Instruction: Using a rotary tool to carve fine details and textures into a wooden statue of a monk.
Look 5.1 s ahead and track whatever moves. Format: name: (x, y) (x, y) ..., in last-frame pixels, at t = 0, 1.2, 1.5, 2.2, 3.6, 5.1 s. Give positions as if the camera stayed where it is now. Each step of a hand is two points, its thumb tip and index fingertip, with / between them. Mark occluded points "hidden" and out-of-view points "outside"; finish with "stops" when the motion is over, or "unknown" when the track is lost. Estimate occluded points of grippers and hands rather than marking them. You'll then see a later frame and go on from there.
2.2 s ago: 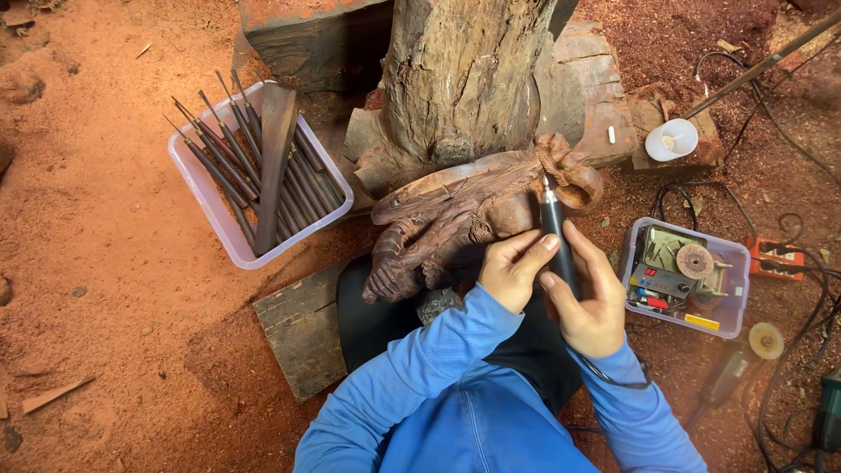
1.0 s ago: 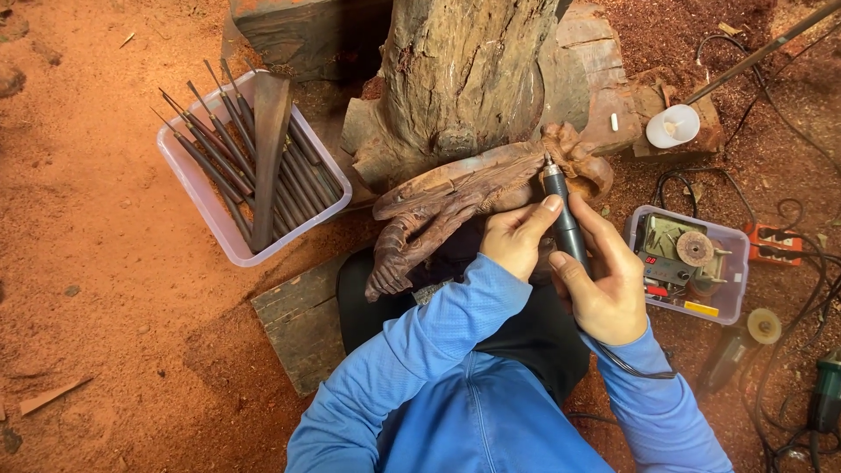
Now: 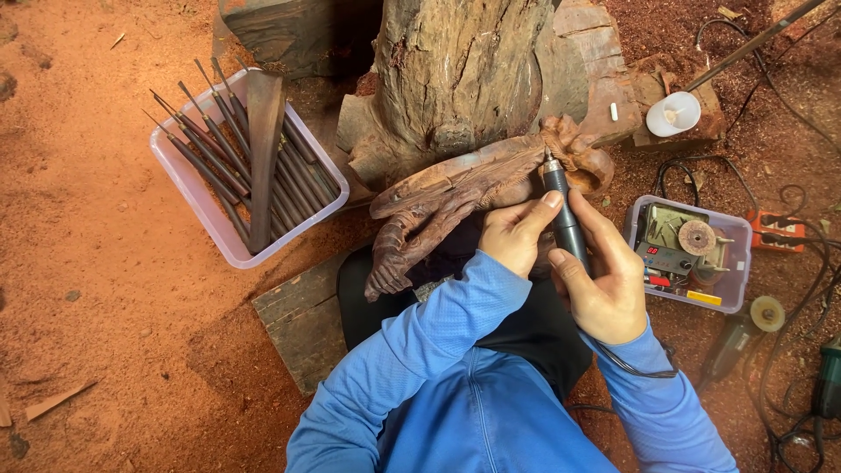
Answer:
black handheld rotary carving tool: (565, 219) (576, 240) (583, 237) (584, 231) (582, 233) (591, 233)
left hand: (567, 196)/(567, 208) (579, 219)/(577, 220) (584, 216)/(584, 219) (584, 206)/(586, 214) (596, 199)/(590, 205) (614, 197)/(599, 204)
right hand: (554, 249)/(574, 191) (558, 273)/(590, 220) (571, 267)/(601, 215) (575, 260)/(605, 207) (576, 268)/(598, 199) (583, 262)/(611, 196)

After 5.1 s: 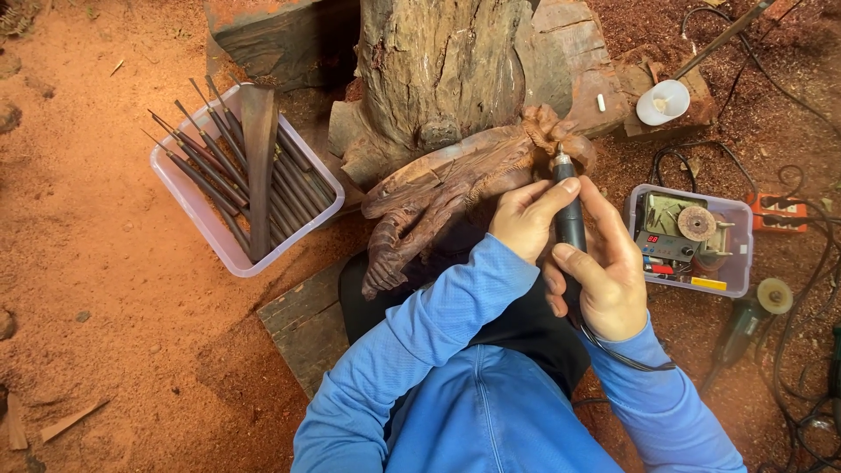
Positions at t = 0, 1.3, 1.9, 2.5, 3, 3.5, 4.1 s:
left hand: (588, 182)/(576, 191) (581, 189)/(573, 192) (590, 189)/(584, 190) (574, 189)/(578, 200) (578, 188)/(580, 194) (570, 186)/(577, 194) (580, 190)/(584, 193)
right hand: (561, 248)/(584, 181) (551, 250)/(582, 185) (560, 248)/(598, 185) (555, 250)/(588, 191) (551, 244)/(587, 192) stops

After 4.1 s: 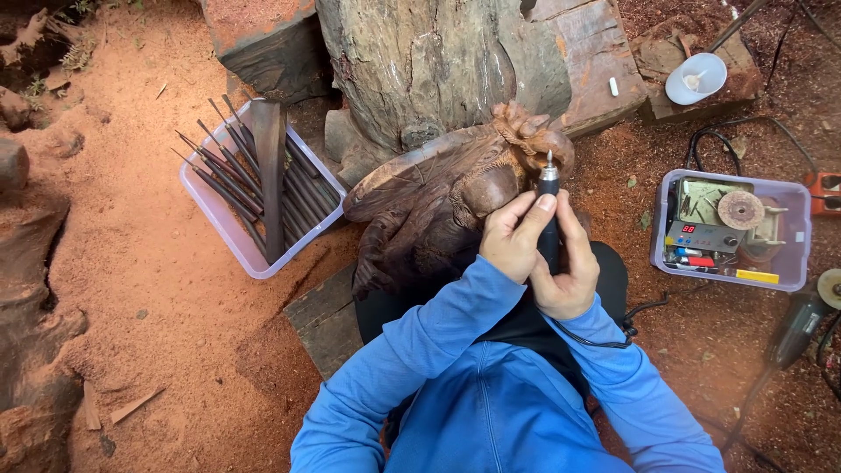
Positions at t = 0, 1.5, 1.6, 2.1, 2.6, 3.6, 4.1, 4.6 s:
black handheld rotary carving tool: (549, 226) (552, 234) (548, 233) (551, 237) (545, 248) (507, 236) (510, 291) (482, 267)
left hand: (556, 195)/(562, 198) (560, 204)/(565, 199) (554, 204)/(561, 198) (558, 202)/(563, 198) (549, 216)/(552, 215) (504, 212)/(519, 224) (477, 264)/(492, 258) (468, 223)/(485, 226)
right hand: (526, 248)/(565, 198) (521, 249)/(567, 208) (519, 250)/(564, 207) (514, 249)/(567, 211) (541, 279)/(547, 221) (500, 267)/(498, 205) (561, 306)/(530, 257) (456, 288)/(462, 248)

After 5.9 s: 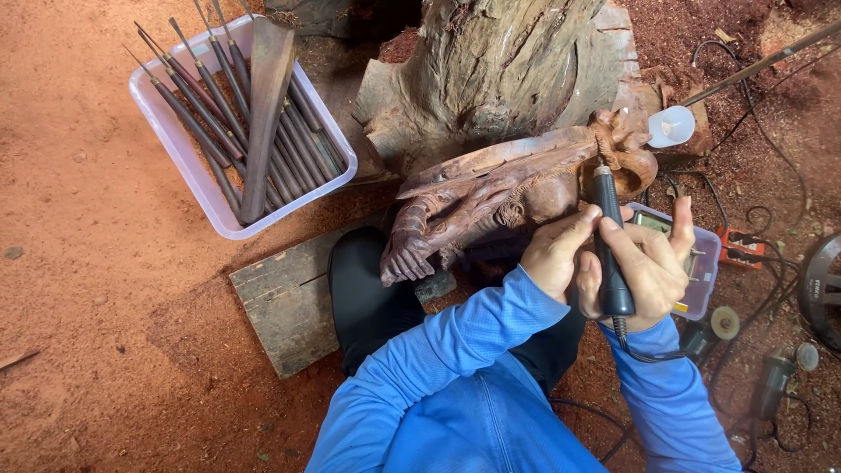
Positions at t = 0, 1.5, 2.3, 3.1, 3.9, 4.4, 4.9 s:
black handheld rotary carving tool: (611, 243) (642, 240) (638, 242) (644, 271) (606, 262) (633, 287) (601, 279)
left hand: (590, 215)/(615, 212) (620, 200)/(629, 204) (623, 198)/(635, 213) (606, 246)/(624, 235) (574, 233)/(597, 222) (623, 249)/(627, 253) (617, 235)/(619, 235)
right hand: (589, 251)/(605, 220) (634, 245)/(633, 220) (617, 249)/(623, 223) (645, 290)/(645, 252) (602, 286)/(604, 246) (609, 286)/(630, 251) (571, 307)/(606, 271)

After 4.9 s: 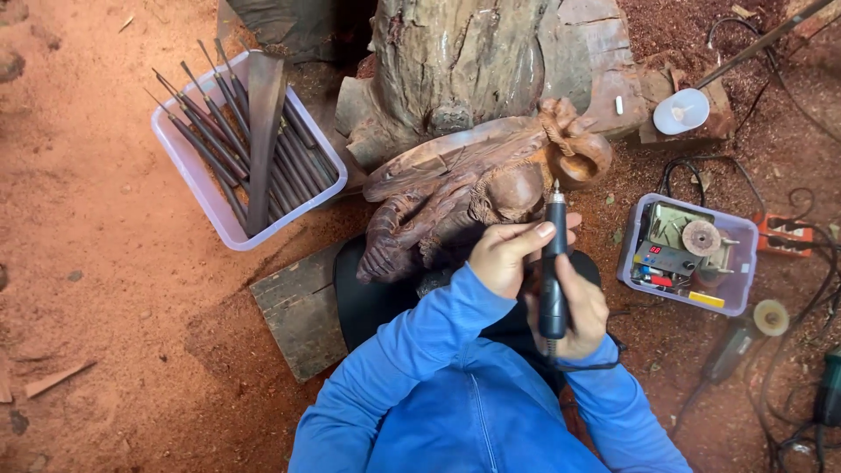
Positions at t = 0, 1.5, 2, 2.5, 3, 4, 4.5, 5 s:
black handheld rotary carving tool: (553, 264) (549, 231) (550, 232) (553, 231) (556, 233) (554, 234) (553, 230) (551, 227)
left hand: (561, 219)/(568, 219) (556, 204)/(557, 227) (556, 207)/(557, 229) (560, 203)/(561, 228) stops
right hand: (530, 295)/(558, 256) (539, 249)/(582, 195) (544, 249)/(585, 193) (545, 244)/(589, 189) (548, 247)/(587, 194) (547, 248)/(587, 195) (546, 245)/(589, 190) (544, 244)/(586, 187)

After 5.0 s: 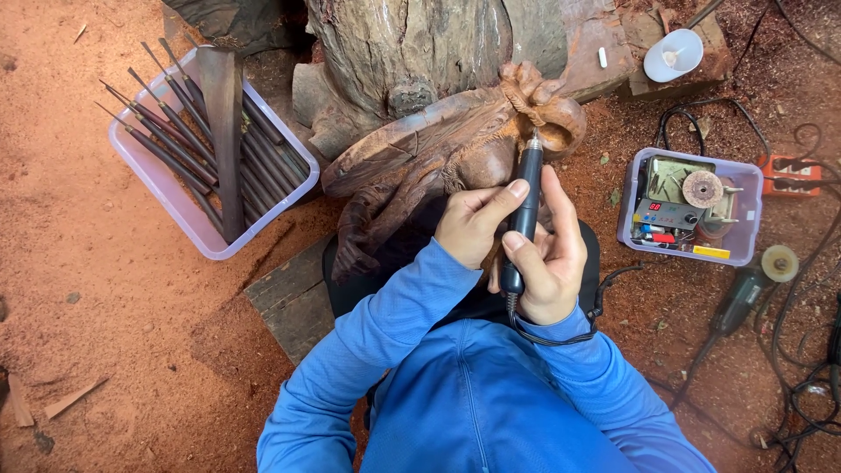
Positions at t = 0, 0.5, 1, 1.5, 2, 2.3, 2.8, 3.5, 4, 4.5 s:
left hand: (528, 185)/(530, 206) (528, 187)/(532, 210) (535, 196)/(539, 216) (525, 192)/(530, 215) (528, 186)/(531, 210) (523, 189)/(527, 210) (522, 189)/(525, 209) (529, 189)/(528, 222) (531, 196)/(532, 227) (527, 190)/(530, 218)

